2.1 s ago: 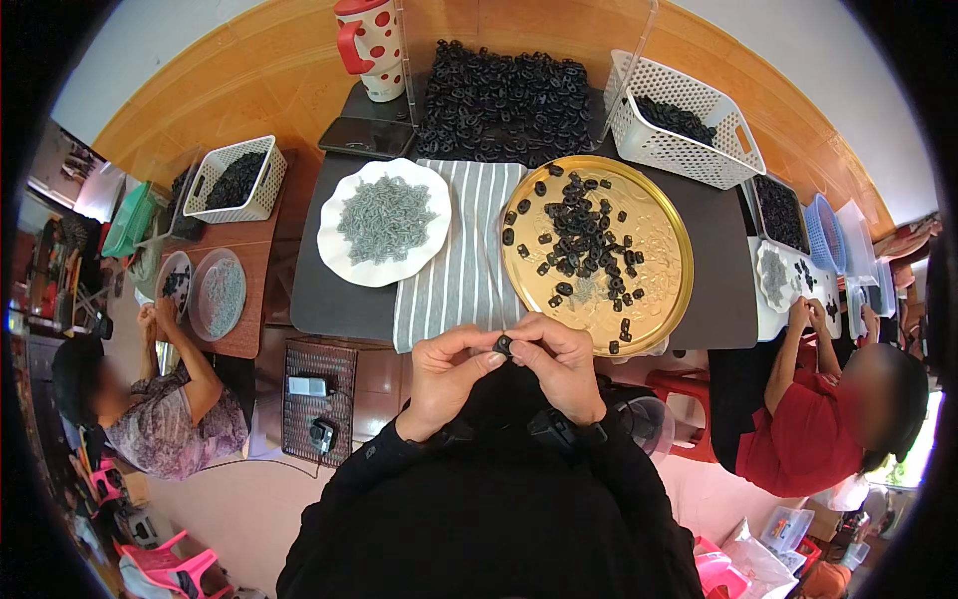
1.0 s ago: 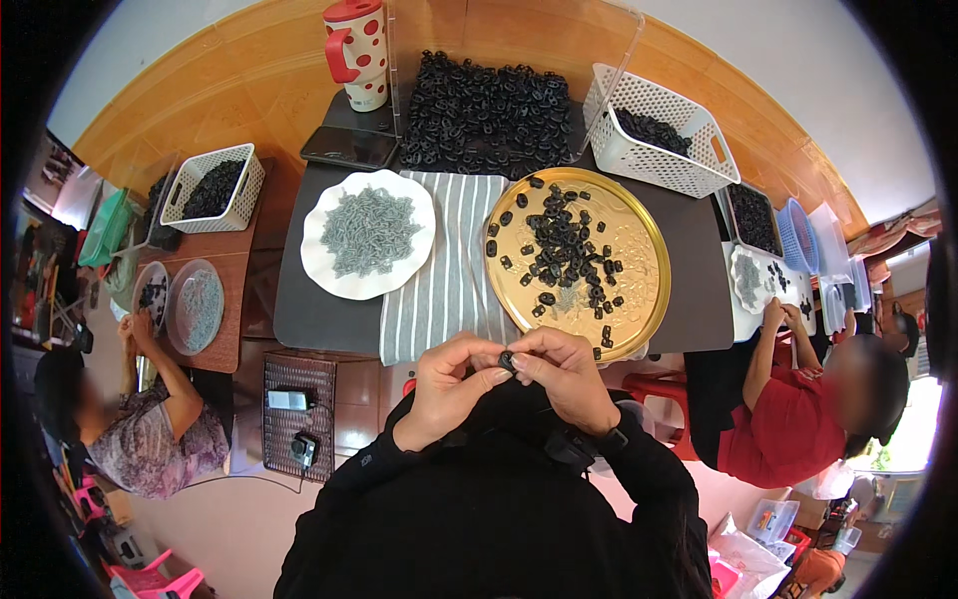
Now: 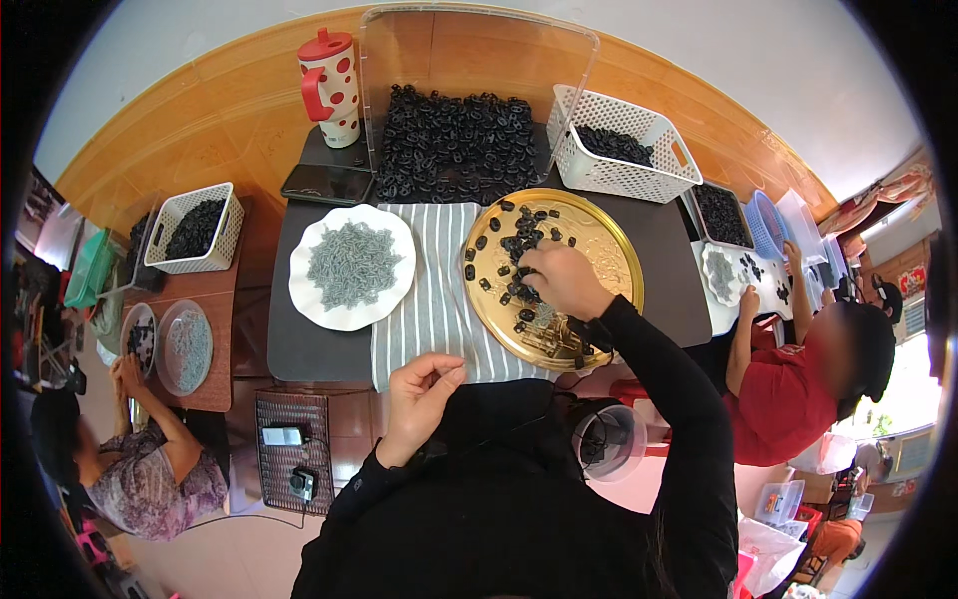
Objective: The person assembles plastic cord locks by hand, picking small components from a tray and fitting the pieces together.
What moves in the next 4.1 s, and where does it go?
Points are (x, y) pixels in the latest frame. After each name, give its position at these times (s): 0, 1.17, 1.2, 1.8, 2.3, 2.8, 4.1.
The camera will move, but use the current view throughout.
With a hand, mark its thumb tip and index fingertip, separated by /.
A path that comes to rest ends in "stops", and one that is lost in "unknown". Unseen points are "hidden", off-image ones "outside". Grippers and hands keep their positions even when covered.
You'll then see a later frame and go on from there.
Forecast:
black cord lock plunger: hidden hidden hidden hidden hidden (583, 363) (613, 334)
left hand: (459, 373)/(463, 363) (492, 363)/(493, 339) (490, 361)/(490, 338) (485, 366)/(488, 341) (475, 356)/(477, 336) (470, 351)/(475, 332) (559, 342)/(569, 331)
right hand: (530, 277)/(530, 264) (567, 336)/(565, 333) (572, 334)/(571, 330) (553, 362)/(552, 357) (578, 344)/(579, 340) (590, 347)/(592, 347) (615, 334)/(615, 332)

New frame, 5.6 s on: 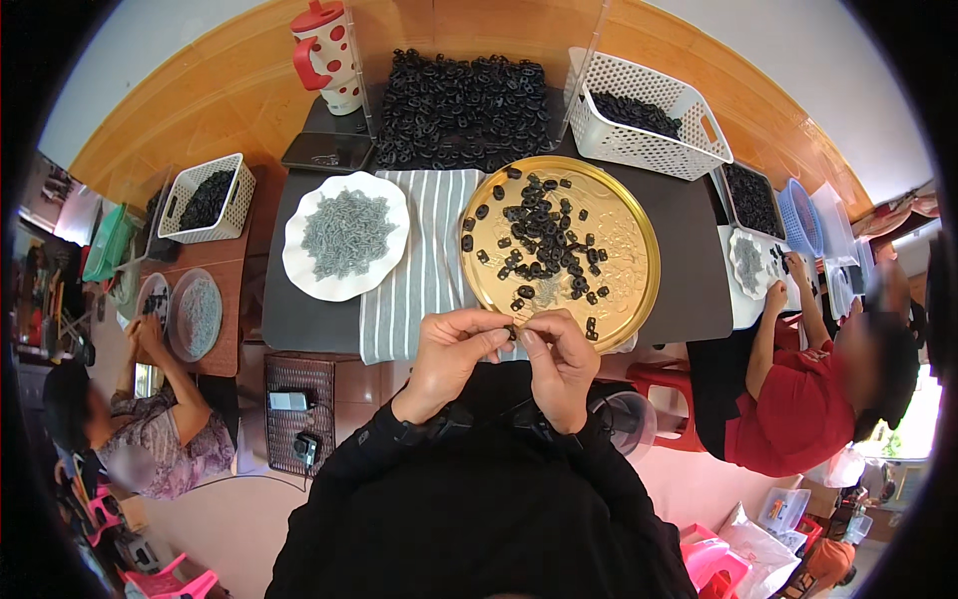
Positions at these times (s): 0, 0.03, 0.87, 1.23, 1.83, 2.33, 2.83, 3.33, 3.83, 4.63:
black oval cord lock shell: (468, 316) (468, 316) (468, 316) (468, 316) (474, 324) (479, 332) (462, 334) (477, 344) stops
black cord lock plunger: (510, 332) (509, 332) (508, 354) (416, 324) (434, 333) (456, 339) (435, 334) (434, 337) (464, 348) (460, 350)
left hand: (502, 334)/(511, 318) (501, 334)/(510, 318) (500, 346)/(510, 337) (414, 324)/(417, 315) (428, 337)/(432, 318) (452, 345)/(457, 326) (428, 338)/(432, 318) (430, 340)/(433, 322) (459, 353)/(462, 337) (455, 351)/(457, 337)
right hand: (528, 332)/(529, 325) (527, 333)/(528, 326) (518, 342)/(513, 323) (521, 334)/(518, 322) (485, 333)/(478, 323) (488, 335)/(478, 319) (476, 338)/(463, 322) (491, 353)/(487, 343) stops

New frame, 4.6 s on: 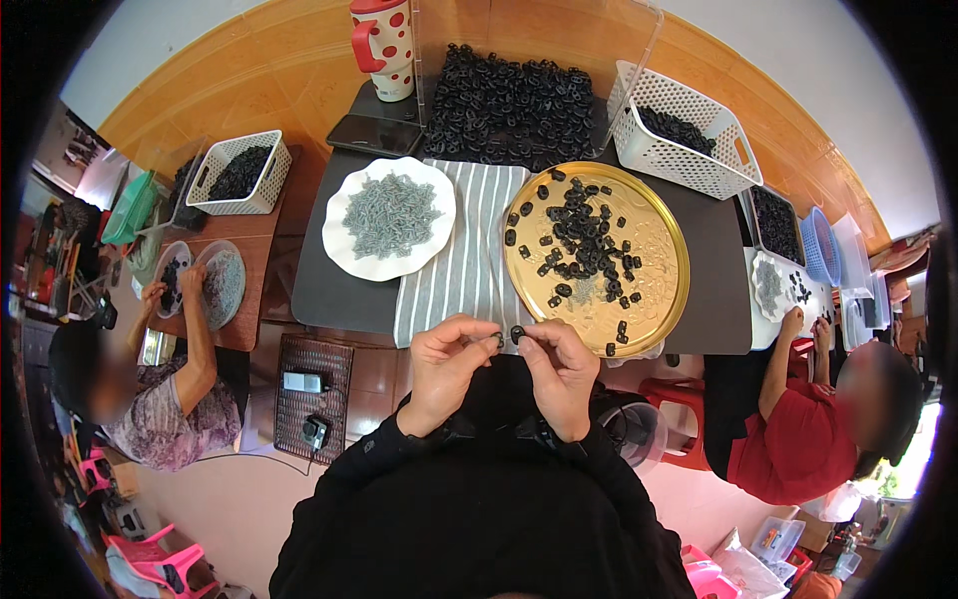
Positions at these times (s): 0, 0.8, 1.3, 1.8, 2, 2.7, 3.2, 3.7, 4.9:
left hand: (493, 341)/(497, 327) (503, 355)/(511, 327) (500, 355)/(509, 329) (499, 352)/(508, 328) (501, 355)/(510, 330) (503, 349)/(508, 326) (501, 346)/(508, 324) (503, 349)/(509, 326) (509, 355)/(515, 333)
right hand: (527, 341)/(528, 331) (520, 352)/(518, 332) (510, 360)/(518, 330) (515, 355)/(522, 329) (521, 350)/(519, 336) (525, 343)/(524, 334) (516, 353)/(523, 328) stops

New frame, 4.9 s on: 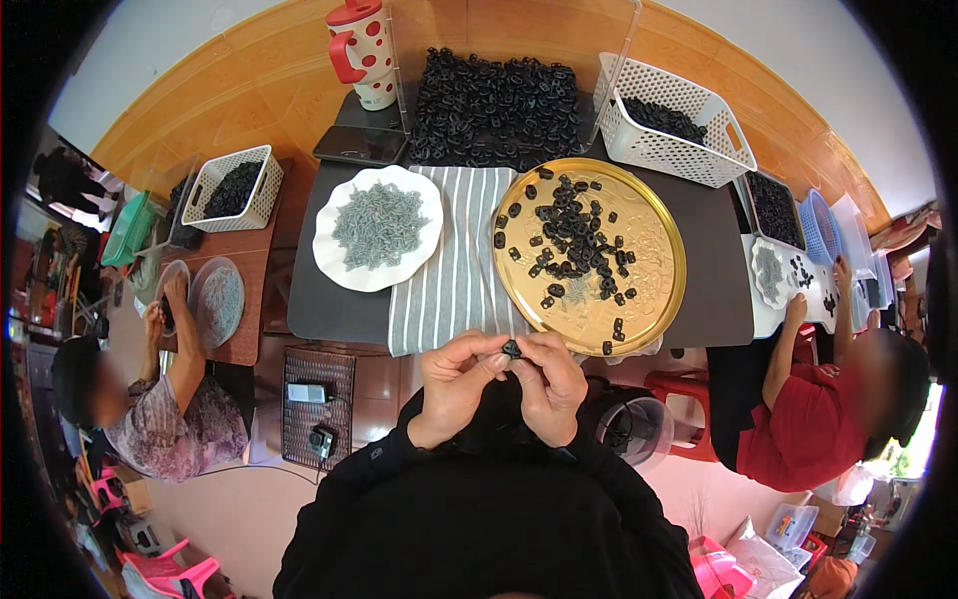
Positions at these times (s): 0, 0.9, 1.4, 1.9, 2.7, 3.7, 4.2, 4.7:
black oval cord lock shell: (512, 349) (513, 345) (703, 82) hidden hidden hidden hidden hidden
black cord lock plunger: hidden hidden hidden hidden (543, 334) (522, 344) (526, 346) (529, 349)
left hand: (502, 358)/(507, 336) (503, 355)/(509, 333) (501, 358)/(509, 338) (493, 353)/(502, 339) (538, 339)/(547, 324) (517, 347)/(525, 333) (520, 350)/(528, 333) (527, 354)/(535, 336)
right hand: (516, 358)/(521, 339) (516, 357)/(520, 337) (691, 147)/(691, 143) (596, 249)/(588, 240) (551, 342)/(553, 340) (616, 296)/(609, 292) (585, 333)/(586, 324) (564, 340)/(561, 336)

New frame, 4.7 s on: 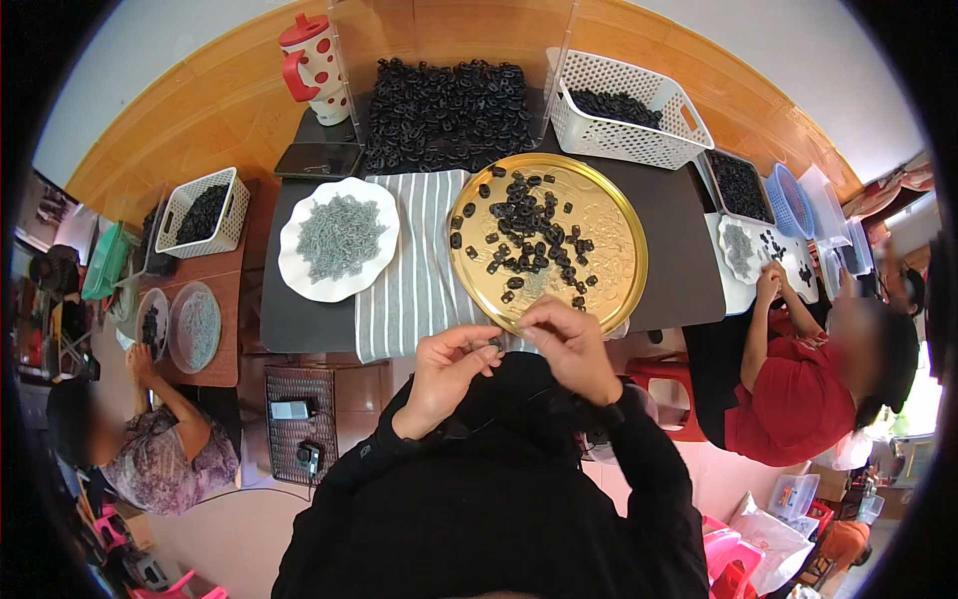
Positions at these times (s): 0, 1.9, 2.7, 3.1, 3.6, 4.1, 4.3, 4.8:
black oval cord lock shell: (515, 283) (522, 290) (456, 315) (452, 316) (452, 316) (450, 319) (451, 321) (438, 315)
black cord lock plunger: (495, 344) (469, 333) (419, 318) (459, 331) (492, 338) (482, 346) (471, 345) (480, 347)
left hand: (494, 350)/(500, 331) (468, 339)/(472, 319) (417, 327)/(419, 306) (453, 343)/(456, 320) (442, 329)/(441, 309) (444, 321)/(448, 306) (440, 322)/(449, 308) (433, 321)/(439, 309)
right hand: (529, 333)/(525, 329) (527, 292)/(530, 283) (466, 344)/(463, 327) (474, 346)/(471, 334) (500, 342)/(499, 336) (491, 345)/(490, 335) (481, 345)/(480, 335) (488, 348)/(487, 338)

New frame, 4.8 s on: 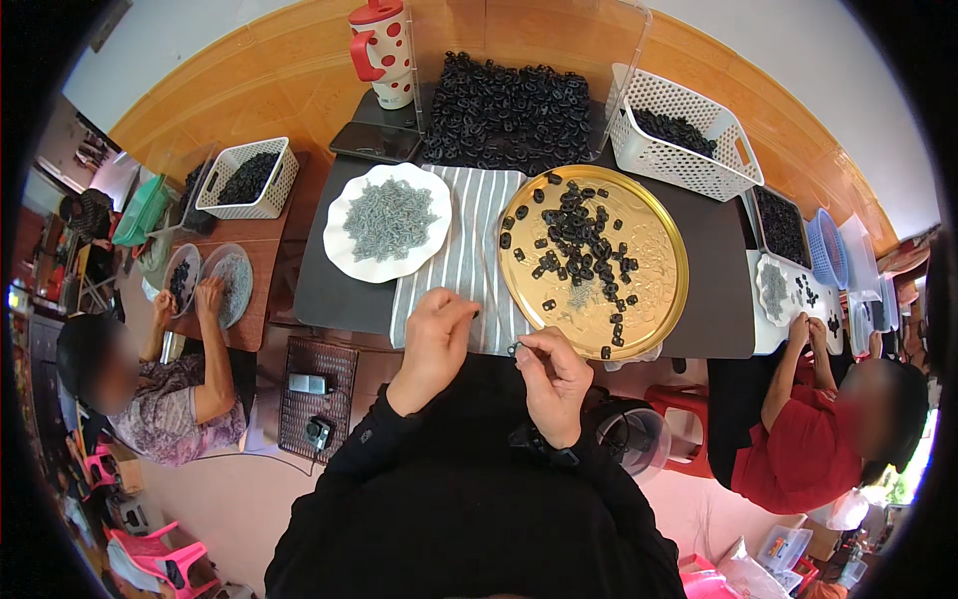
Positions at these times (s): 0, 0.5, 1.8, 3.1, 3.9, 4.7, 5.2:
black oval cord lock shell: (476, 311) (472, 312) (492, 328) (511, 336) stops
left hand: (470, 317)/(477, 306) (468, 318)/(463, 303) (486, 330)/(495, 313) (506, 347)/(511, 325) stops

